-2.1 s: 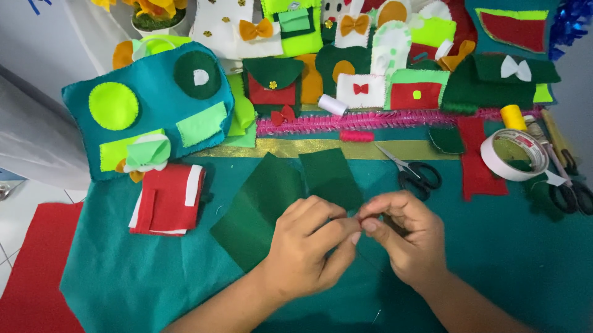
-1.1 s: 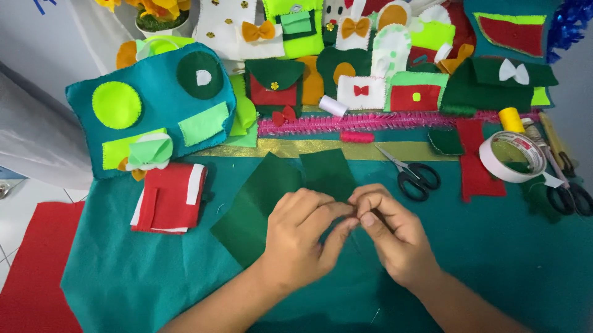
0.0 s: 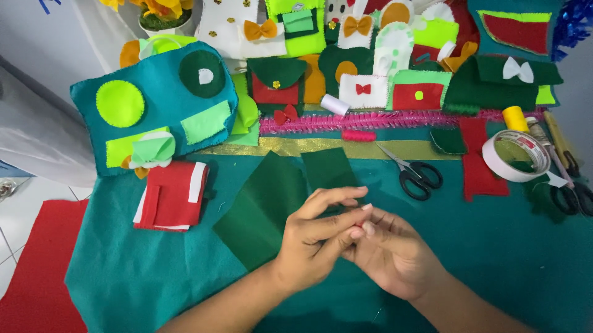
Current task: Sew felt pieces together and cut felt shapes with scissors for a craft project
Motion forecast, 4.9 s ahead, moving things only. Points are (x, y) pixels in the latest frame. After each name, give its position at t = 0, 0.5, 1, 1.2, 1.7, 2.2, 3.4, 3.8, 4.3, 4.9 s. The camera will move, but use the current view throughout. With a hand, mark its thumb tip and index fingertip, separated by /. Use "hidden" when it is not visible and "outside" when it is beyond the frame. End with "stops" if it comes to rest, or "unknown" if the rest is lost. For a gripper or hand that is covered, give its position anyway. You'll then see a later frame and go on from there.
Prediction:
small dark green felt rectangle: (331, 175) (331, 175) (331, 175) (331, 175) (331, 175) (331, 175) (331, 175) (337, 181) (337, 165) (336, 187)
sewing needle with thread: (361, 226) (358, 218) (351, 217) (345, 214) (331, 211) (329, 207) hidden hidden hidden hidden
left hand: (359, 229)/(369, 207) (350, 219)/(364, 205) (346, 212)/(349, 211) (339, 204)/(344, 210) (319, 186)/(326, 196) (309, 176)/(321, 183) (222, 140)/(235, 160) (343, 221)/(338, 172) (309, 177)/(310, 181) (324, 177)/(324, 166)
right hand: (362, 225)/(346, 211) (364, 216)/(351, 216) (350, 221)/(330, 224) (347, 223)/(347, 246) (344, 227)/(339, 244) (342, 227)/(337, 244) (567, 131)/(565, 127) outside (463, 167)/(456, 161) (366, 204)/(364, 181)

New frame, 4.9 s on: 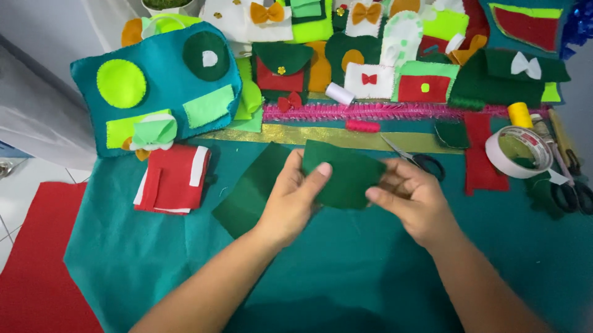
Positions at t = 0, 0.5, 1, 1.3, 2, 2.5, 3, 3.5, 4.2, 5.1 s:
small dark green felt rectangle: (341, 175) (326, 152) (344, 178) (341, 195) (343, 195) (349, 189) (350, 190) (343, 188) (367, 162) (357, 187)
left hand: (327, 166)/(327, 155) (302, 154)/(302, 141) (327, 172)/(309, 131) (336, 182)/(311, 137) (324, 178)/(332, 155) (348, 211)/(326, 146) (336, 189)/(332, 151) (324, 179)/(326, 150) (351, 199)/(308, 138) (343, 192)/(330, 153)
right hand: (368, 194)/(367, 171) (450, 149)/(424, 154) (387, 196)/(418, 155) (356, 208)/(354, 202) (355, 202)/(358, 197) (361, 197)/(378, 193) (374, 189)/(379, 167) (365, 198)/(374, 186) (386, 180)/(393, 172) (377, 186)/(384, 171)

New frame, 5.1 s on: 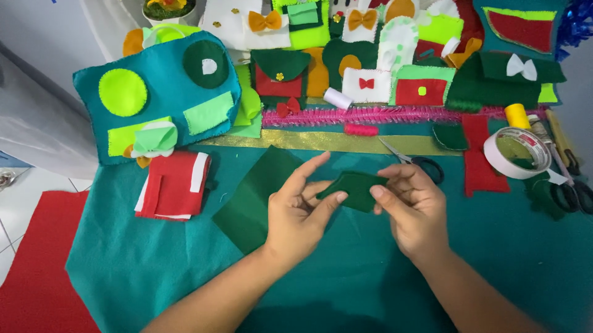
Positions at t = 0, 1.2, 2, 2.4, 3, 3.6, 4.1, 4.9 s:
small dark green felt rectangle: (355, 191) (342, 189) (304, 161) (307, 162) (320, 182) (323, 180) (325, 181) (301, 166)
small black-handled scissors: (410, 164) (410, 164) (411, 167) (429, 150) (480, 127) (477, 127) (493, 136) (418, 146)
left hand: (342, 196)/(328, 157) (339, 196)/(348, 183) (314, 173)/(310, 146) (314, 177)/(300, 135) (319, 191)/(340, 188) (322, 188)/(329, 178) (318, 187)/(319, 168) (309, 179)/(303, 161)
right hand: (376, 190)/(383, 175) (354, 211)/(372, 212) (417, 187)/(427, 171) (434, 170)/(448, 149) (442, 152)/(511, 113) (456, 143)/(505, 118) (473, 140)/(514, 134) (405, 166)/(442, 131)

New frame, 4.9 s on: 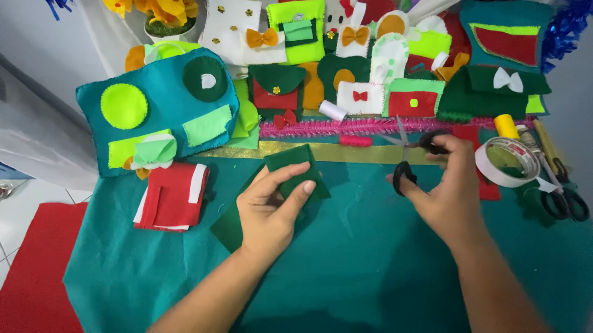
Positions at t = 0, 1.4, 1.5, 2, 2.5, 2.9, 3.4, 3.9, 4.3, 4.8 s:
small dark green felt rectangle: (298, 174) (330, 189) (328, 186) (304, 162) (325, 164) (338, 188) (345, 191) (312, 172) (306, 166) (305, 165)
small black-handled scissors: (410, 154) (392, 176) (389, 178) (426, 162) (459, 151) (391, 185) (396, 188) (401, 195) (352, 210) (348, 229)
left hand: (306, 187)/(300, 169) (374, 244)/(323, 181) (370, 232)/(321, 175) (337, 197)/(300, 146) (332, 209)/(321, 151) (337, 206)/(344, 176) (329, 204)/(339, 192) (314, 185)/(308, 157) (316, 188)/(298, 149) (320, 192)/(297, 148)
right hand: (399, 173)/(434, 139) (396, 188)/(363, 163) (394, 189)/(357, 163) (416, 173)/(411, 150) (432, 163)/(449, 142) (362, 207)/(387, 175) (366, 201)/(395, 172) (366, 208)/(399, 176) (336, 252)/(344, 197) (350, 249)/(329, 233)

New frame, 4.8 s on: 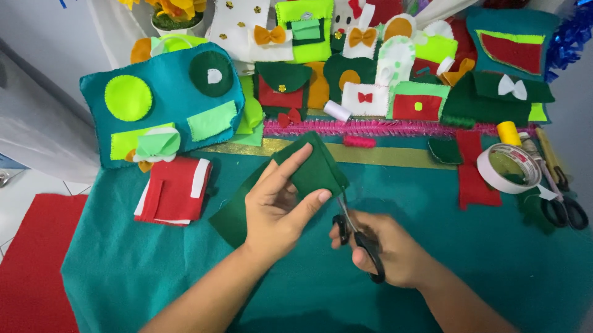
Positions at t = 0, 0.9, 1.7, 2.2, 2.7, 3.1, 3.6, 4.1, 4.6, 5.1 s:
small dark green felt rectangle: (312, 166) (329, 188) (322, 197) (330, 197) (350, 218) (352, 213) (357, 212) (366, 221) (324, 177) (298, 154)
small black-handled scissors: (352, 231) (357, 226) (382, 209) (369, 228) (369, 236) (369, 236) (369, 236) (369, 236) (369, 236) (360, 226)
left hand: (326, 193)/(305, 148) (318, 194)/(336, 184) (320, 192)/(312, 160) (330, 193)/(336, 182) (346, 209)/(348, 198) (344, 206)/(349, 196) (346, 214)/(351, 202) (353, 230)/(372, 231) (325, 196)/(307, 165) (295, 171)/(282, 138)
right hand: (354, 251)/(331, 235) (353, 246)/(335, 227) (361, 213)/(370, 202) (373, 247)/(368, 234) (374, 220)/(381, 212) (367, 217)/(379, 209) (375, 212)/(382, 210) (382, 217)/(400, 204) (375, 217)/(381, 193) (374, 255)/(367, 205)

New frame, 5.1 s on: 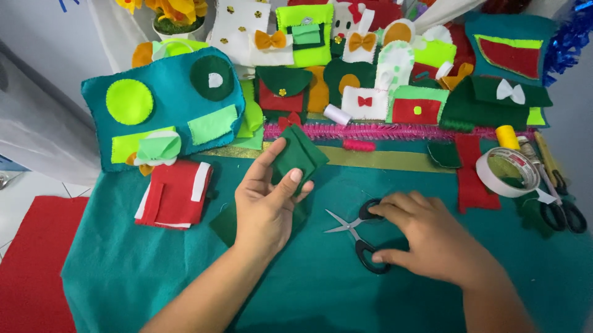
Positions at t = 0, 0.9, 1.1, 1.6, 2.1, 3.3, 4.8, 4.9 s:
small dark green felt rectangle: (299, 157) (314, 172) (318, 179) (319, 178) (331, 186) (326, 179) (335, 189) (335, 188)
small black-handled scissors: (360, 229) (394, 198) (395, 207) (366, 242) (363, 241) (365, 231) stops
left hand: (296, 174)/(283, 141) (311, 187)/(312, 161) (318, 194)/(316, 163) (327, 202)/(307, 157) (342, 210)/(324, 164) (338, 203)/(315, 154) (348, 214)/(325, 164) (348, 213)/(325, 163)
right hand: (375, 258)/(368, 208) (400, 222)/(412, 181) (382, 233)/(412, 185) (350, 268)/(355, 235) (366, 258)/(348, 251) (356, 250)/(360, 251) (362, 250)/(363, 249) (357, 251)/(362, 248)

